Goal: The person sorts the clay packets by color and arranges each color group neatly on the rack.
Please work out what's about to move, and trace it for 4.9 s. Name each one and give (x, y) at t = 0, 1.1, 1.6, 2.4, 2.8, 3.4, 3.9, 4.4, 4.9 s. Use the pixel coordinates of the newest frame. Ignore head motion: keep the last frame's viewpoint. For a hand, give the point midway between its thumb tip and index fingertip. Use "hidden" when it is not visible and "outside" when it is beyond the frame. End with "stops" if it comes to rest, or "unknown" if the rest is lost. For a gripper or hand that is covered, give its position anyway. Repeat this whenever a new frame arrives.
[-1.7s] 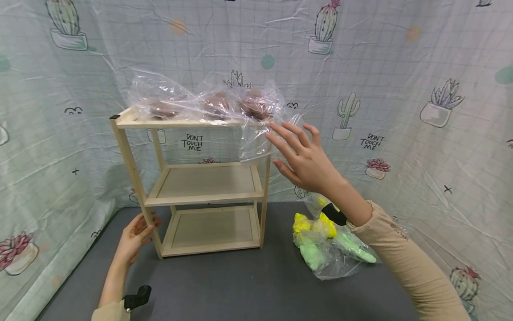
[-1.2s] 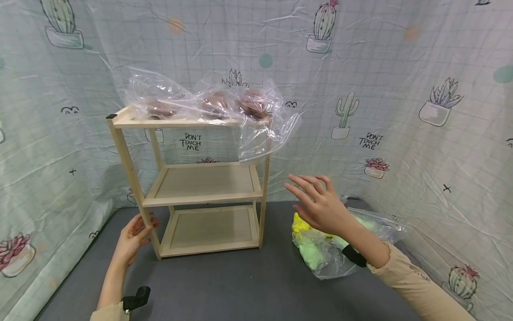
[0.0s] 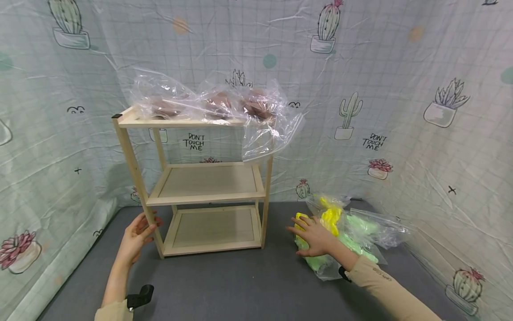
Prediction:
yellow clay packet: (302, 222) (300, 224) (299, 226) (296, 228) (284, 227) (262, 216) (233, 194) (218, 190) (219, 192)
right hand: (290, 242) (294, 239) (294, 238) (292, 242) (278, 239) (259, 232) (225, 206) (208, 195) (218, 205)

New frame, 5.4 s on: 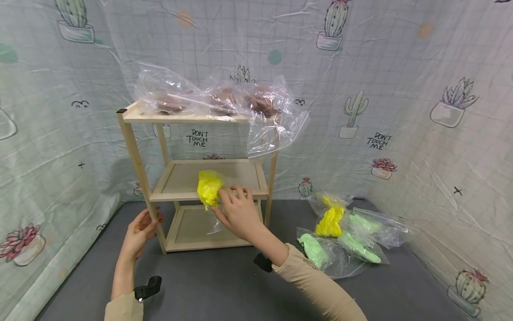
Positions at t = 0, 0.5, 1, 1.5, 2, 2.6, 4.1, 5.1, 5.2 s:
yellow clay packet: (210, 188) (189, 181) (178, 178) stops
right hand: (212, 203) (185, 194) (174, 189) (176, 188) (204, 206) (251, 242) (327, 227) stops

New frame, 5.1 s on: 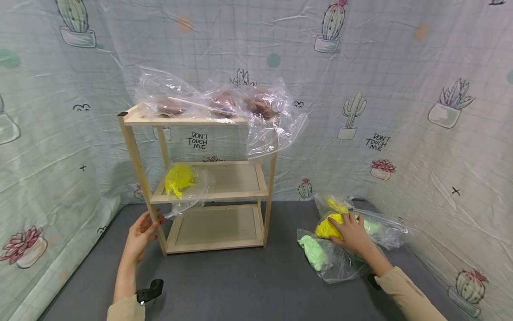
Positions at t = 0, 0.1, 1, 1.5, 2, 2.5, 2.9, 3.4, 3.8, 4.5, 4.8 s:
yellow clay packet: (329, 227) (330, 227) (329, 232) (314, 241) (294, 248) (262, 247) (236, 224) (220, 187) (215, 174) stops
right hand: (328, 230) (328, 229) (328, 235) (314, 245) (295, 255) (263, 254) (237, 231) (220, 193) (215, 177) (220, 175) (220, 179)

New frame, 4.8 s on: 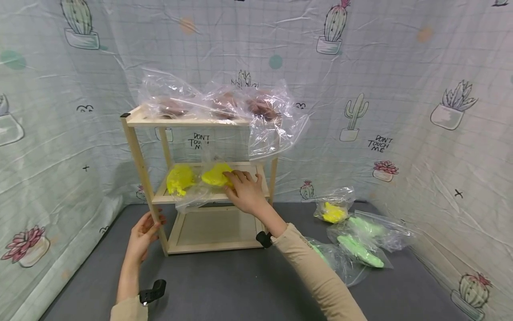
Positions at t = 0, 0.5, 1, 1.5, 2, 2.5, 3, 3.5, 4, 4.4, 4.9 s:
yellow clay packet: (334, 213) (334, 213) (334, 213) (334, 213) (331, 212) (331, 213) (331, 215) (330, 216) (327, 217) (322, 219) (322, 224)
right hand: (221, 179) (231, 193) (260, 224) (299, 225) (328, 213) (328, 217) (328, 221) (329, 224) (325, 224) (320, 227) (321, 236)

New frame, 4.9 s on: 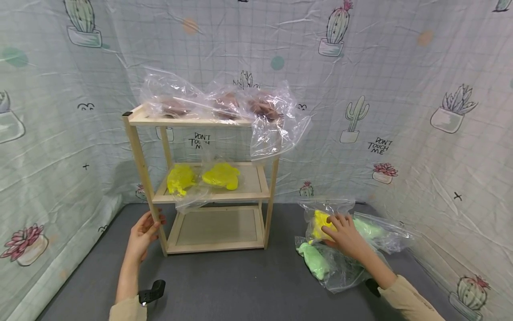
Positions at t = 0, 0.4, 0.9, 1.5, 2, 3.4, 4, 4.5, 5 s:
yellow clay packet: (322, 225) (313, 233) (296, 234) (258, 216) (236, 186) (244, 170) (246, 171) (246, 172) (248, 174)
right hand: (321, 237) (315, 247) (301, 252) (263, 238) (239, 204) (241, 178) (240, 188) (240, 190) (252, 205)

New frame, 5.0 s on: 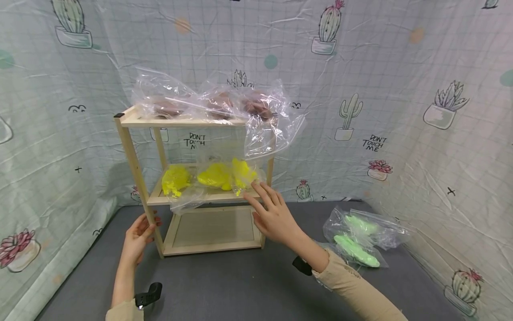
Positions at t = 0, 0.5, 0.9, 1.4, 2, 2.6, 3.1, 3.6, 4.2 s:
green clay packet: (312, 271) (312, 271) (312, 271) (312, 271) (312, 271) (309, 258) (310, 257) (311, 258) (301, 262)
right hand: (248, 205) (268, 233) (285, 251) (307, 255) (310, 269) (308, 272) (307, 269) (306, 270) (297, 276)

